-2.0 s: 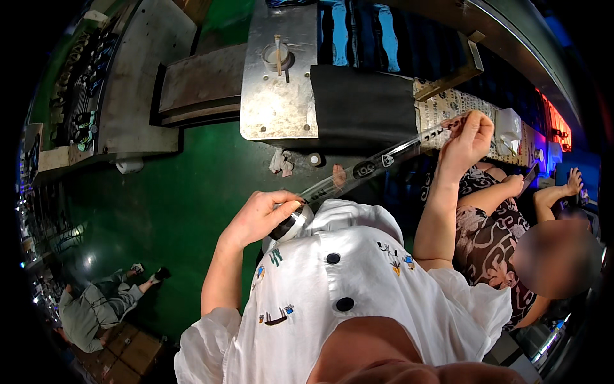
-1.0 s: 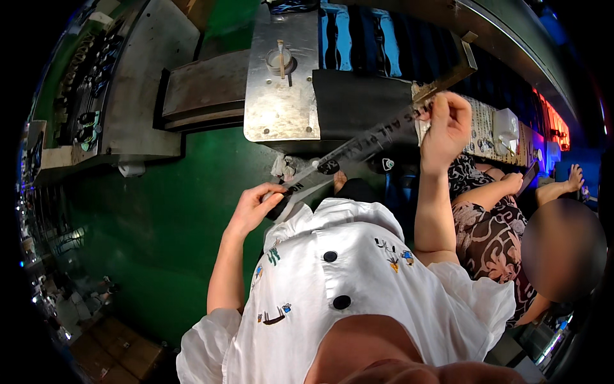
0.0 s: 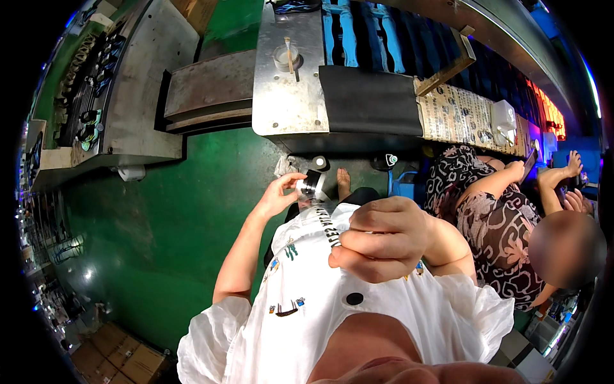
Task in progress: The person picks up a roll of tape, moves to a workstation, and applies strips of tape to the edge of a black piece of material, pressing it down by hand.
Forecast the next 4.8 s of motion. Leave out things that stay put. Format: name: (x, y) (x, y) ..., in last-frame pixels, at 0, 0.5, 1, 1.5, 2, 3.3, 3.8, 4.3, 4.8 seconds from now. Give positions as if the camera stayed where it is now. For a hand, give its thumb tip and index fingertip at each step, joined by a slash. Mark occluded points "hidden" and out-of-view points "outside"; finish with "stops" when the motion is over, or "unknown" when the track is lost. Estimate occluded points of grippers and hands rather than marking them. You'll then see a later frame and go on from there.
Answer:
roll of clear printed tape: (313, 184) (325, 197) (322, 181) (316, 179) (328, 175) (300, 179) (318, 161) stops
black sheet of material: (370, 102) (370, 102) (370, 102) (370, 105) (373, 101) (387, 118) (385, 117) (384, 114) (385, 111)
left hand: (296, 197)/(306, 176) (313, 245)/(318, 215) (312, 214)/(307, 211) (297, 213)/(288, 210) (299, 210)/(289, 208) (294, 204)/(285, 203) (303, 196)/(292, 194) stops
right hand: (341, 253)/(346, 252) (335, 245)/(329, 242) (387, 149)/(389, 129) (374, 137)/(371, 118) (375, 124)/(374, 122) (414, 110)/(416, 114) (407, 106)/(413, 113) (416, 104)/(410, 110) (412, 91)/(417, 94)

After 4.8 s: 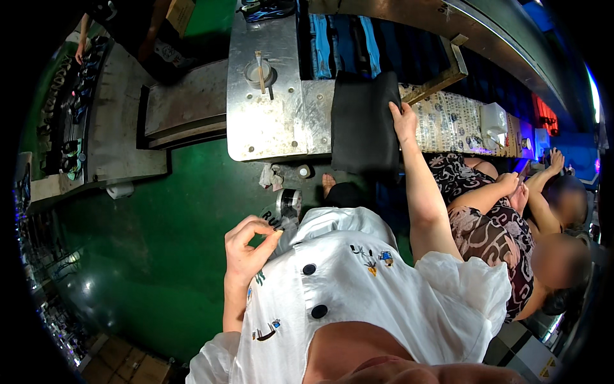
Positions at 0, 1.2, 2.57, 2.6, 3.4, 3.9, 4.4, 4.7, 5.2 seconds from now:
roll of clear printed tape: (289, 203) (289, 202) (292, 191) (291, 191) (315, 180) (301, 179) (307, 177) (307, 170) (303, 185)
black sheet of material: (366, 123) (334, 121) (345, 115) (345, 115) (346, 116) stops
left hand: (278, 234)/(268, 234) (277, 236)/(267, 235) (277, 230)/(267, 230) (277, 229)/(267, 230) (290, 217)/(282, 217) (287, 218)/(278, 218) stops
right hand: (394, 102)/(400, 104) (338, 152)/(333, 146) (342, 146)/(341, 135) (342, 147)/(342, 135) (361, 136)/(366, 118) (359, 129)/(370, 113) (327, 135)/(330, 115) (328, 134)/(333, 113) (329, 130)/(336, 111)

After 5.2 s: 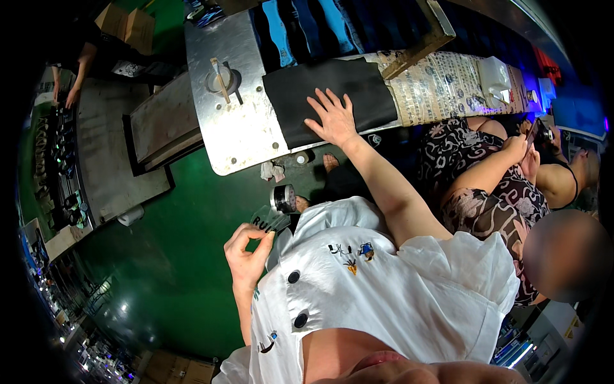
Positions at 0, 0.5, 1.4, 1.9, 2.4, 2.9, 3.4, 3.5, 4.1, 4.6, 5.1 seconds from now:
roll of clear printed tape: (283, 199) (294, 180) (278, 200) (270, 192) (296, 203) (316, 155) (314, 156) (315, 153) hidden hidden hidden
left hand: (271, 234)/(263, 237) (274, 232)/(267, 235) (276, 241)/(267, 243) (274, 241)/(266, 244) (292, 220)/(286, 220) (311, 166)/(309, 167) (312, 168)/(310, 167) (314, 167)/(310, 168) (316, 167)/(312, 168) (314, 170)/(312, 169) (318, 174)/(314, 173)
right hand: (310, 121)/(313, 98) (337, 100)/(347, 82) (289, 110)/(288, 88) (291, 113)/(293, 89) (344, 112)/(350, 99) (392, 114)/(395, 121) (393, 118)/(399, 126) (394, 117)/(400, 126) (352, 97)/(361, 80) (300, 95)/(297, 76) (302, 94)/(301, 72)

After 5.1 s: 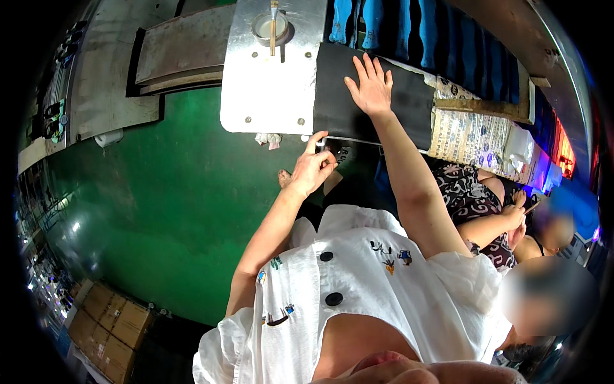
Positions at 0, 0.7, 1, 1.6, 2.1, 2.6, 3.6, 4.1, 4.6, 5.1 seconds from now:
roll of clear printed tape: hidden (327, 167) (327, 171) (327, 179) (326, 188) (356, 200) (293, 263) (270, 298) outside outside
strip of clear printed tape: hidden hidden hidden hidden (374, 219) (423, 220) (440, 282) (421, 312) outside (485, 341)
left hand: (333, 168)/(330, 165) (320, 180)/(316, 178) (317, 191)/(313, 188) (304, 242)/(315, 200) (326, 200)/(323, 146) (352, 194)/(353, 162) (306, 257)/(313, 217) (279, 285)/(286, 243) outside (247, 383)/(257, 365)
right hand: (349, 79)/(358, 58) (348, 106)/(333, 120) (322, 180)/(328, 177) (327, 250)/(339, 247) (371, 345)/(397, 374) outside unknown

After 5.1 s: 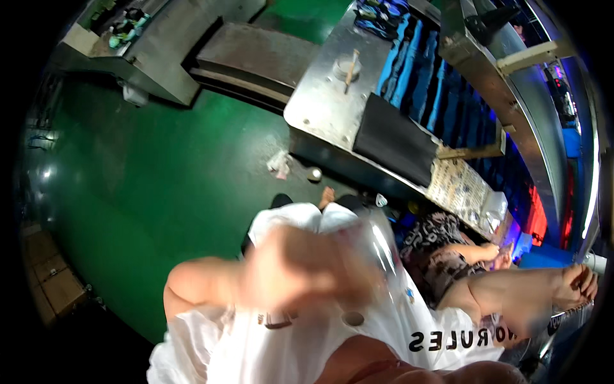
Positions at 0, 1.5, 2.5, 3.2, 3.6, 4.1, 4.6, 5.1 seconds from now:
roll of clear printed tape: (369, 257) (317, 110) stops
strip of clear printed tape: (485, 336) (457, 340) (384, 149) (365, 137) stops
left hand: (340, 264)/(344, 254) (324, 132)/(335, 107) (322, 174)/(318, 169) (349, 185)/(347, 185) (349, 187)/(347, 187) (348, 181)/(347, 182) (345, 180)/(345, 180) (343, 179)/(344, 179)

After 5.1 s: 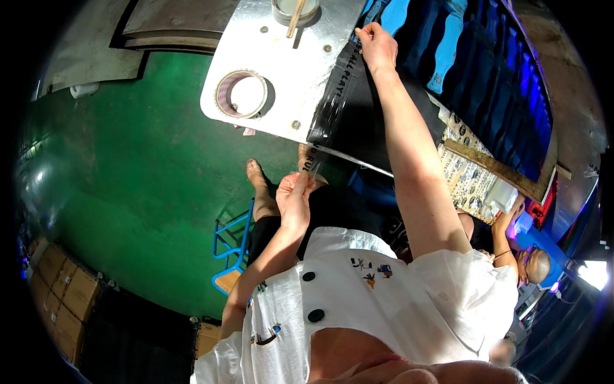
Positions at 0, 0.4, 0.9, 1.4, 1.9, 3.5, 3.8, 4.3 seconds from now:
strip of clear printed tape: (331, 106) (329, 106) (332, 112) (341, 103) (343, 102) (355, 92) (347, 98) (340, 99)
left hand: (301, 176)/(303, 177) (303, 172)/(302, 178) (304, 173)/(303, 176) (307, 152)/(307, 152) (309, 143)/(312, 138) (321, 140)/(317, 137) (314, 146)/(313, 143) (330, 137)/(320, 138)
right hand: (357, 31)/(363, 35) (353, 39)/(359, 39) (353, 38)/(360, 33) (360, 34)/(365, 34) (356, 37)/(359, 40) (367, 30)/(368, 33) (362, 35)/(366, 38) (371, 25)/(378, 28)

